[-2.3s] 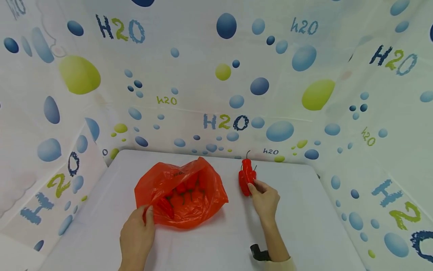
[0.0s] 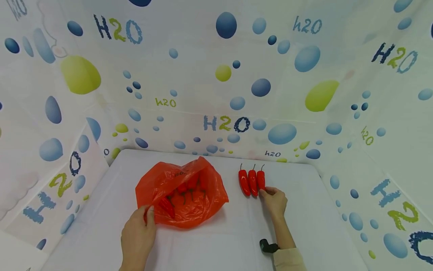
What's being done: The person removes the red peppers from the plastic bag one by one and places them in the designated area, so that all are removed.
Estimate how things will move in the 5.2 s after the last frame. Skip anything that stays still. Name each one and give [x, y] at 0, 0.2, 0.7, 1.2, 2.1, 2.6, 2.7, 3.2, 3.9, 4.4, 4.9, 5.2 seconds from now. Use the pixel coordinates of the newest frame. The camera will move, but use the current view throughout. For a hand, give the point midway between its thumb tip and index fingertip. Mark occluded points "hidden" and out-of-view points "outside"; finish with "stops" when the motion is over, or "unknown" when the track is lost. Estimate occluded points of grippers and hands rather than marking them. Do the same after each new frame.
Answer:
right hand: [258, 189] [259, 189] [260, 183] [251, 176] [212, 182] [183, 197] [180, 200] [171, 203] [166, 208] [166, 210] [169, 210] [171, 207]

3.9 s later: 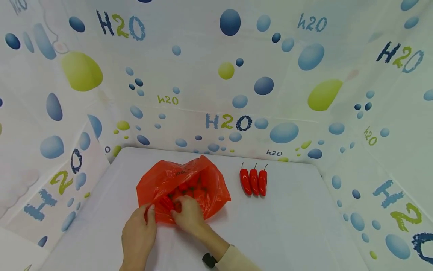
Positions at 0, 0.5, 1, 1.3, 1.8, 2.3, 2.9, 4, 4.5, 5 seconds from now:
red chili pepper: [167, 204] [167, 205] [169, 205] [171, 204] [179, 200] [184, 197] [191, 195] [200, 189] [205, 189] [216, 186]
right hand: [167, 206] [168, 209] [170, 209] [172, 206] [179, 202] [185, 201] [193, 199] [207, 198] [211, 198] [222, 195]

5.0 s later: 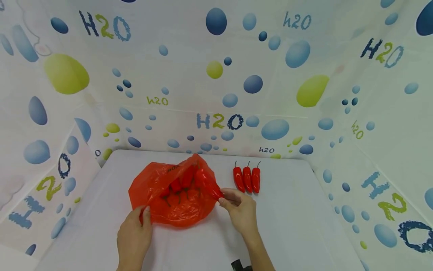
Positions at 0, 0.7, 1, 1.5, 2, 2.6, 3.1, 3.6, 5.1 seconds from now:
red chili pepper: [208, 185] [229, 176] [239, 173] [246, 171] [251, 171] [255, 172] [260, 174] [263, 176] [265, 180]
right hand: [214, 194] [233, 187] [240, 184] [247, 182] [251, 183] [256, 183] [260, 185] [262, 186] [263, 188]

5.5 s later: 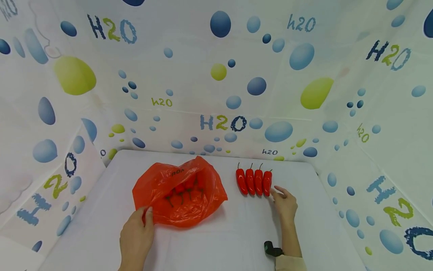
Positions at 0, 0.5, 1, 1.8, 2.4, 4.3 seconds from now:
right hand: [268, 188] [261, 179] [243, 175] [212, 179] [195, 186] unknown

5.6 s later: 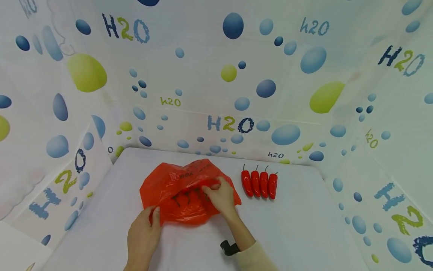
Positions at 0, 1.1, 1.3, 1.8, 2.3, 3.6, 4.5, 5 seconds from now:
red chili pepper: [211, 184] [213, 188] [213, 188] [215, 190] [220, 191] [250, 195] [262, 199] [269, 203]
right hand: [203, 182] [209, 189] [211, 191] [214, 195] [219, 197] [249, 201] [261, 206] [267, 210]

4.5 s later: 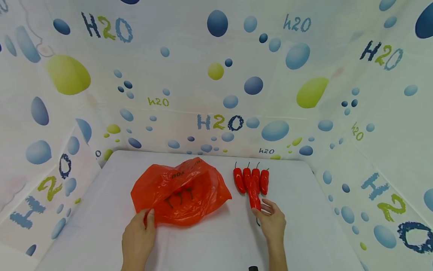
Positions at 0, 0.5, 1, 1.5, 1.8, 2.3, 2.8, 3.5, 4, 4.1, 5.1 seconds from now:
red chili pepper: [254, 196] [260, 199] [264, 203] [268, 206] [270, 206] stops
right hand: [253, 203] [259, 206] [264, 212] [268, 215] [269, 215] [270, 214] [271, 213] [266, 200] [249, 189] [243, 188] [210, 184]

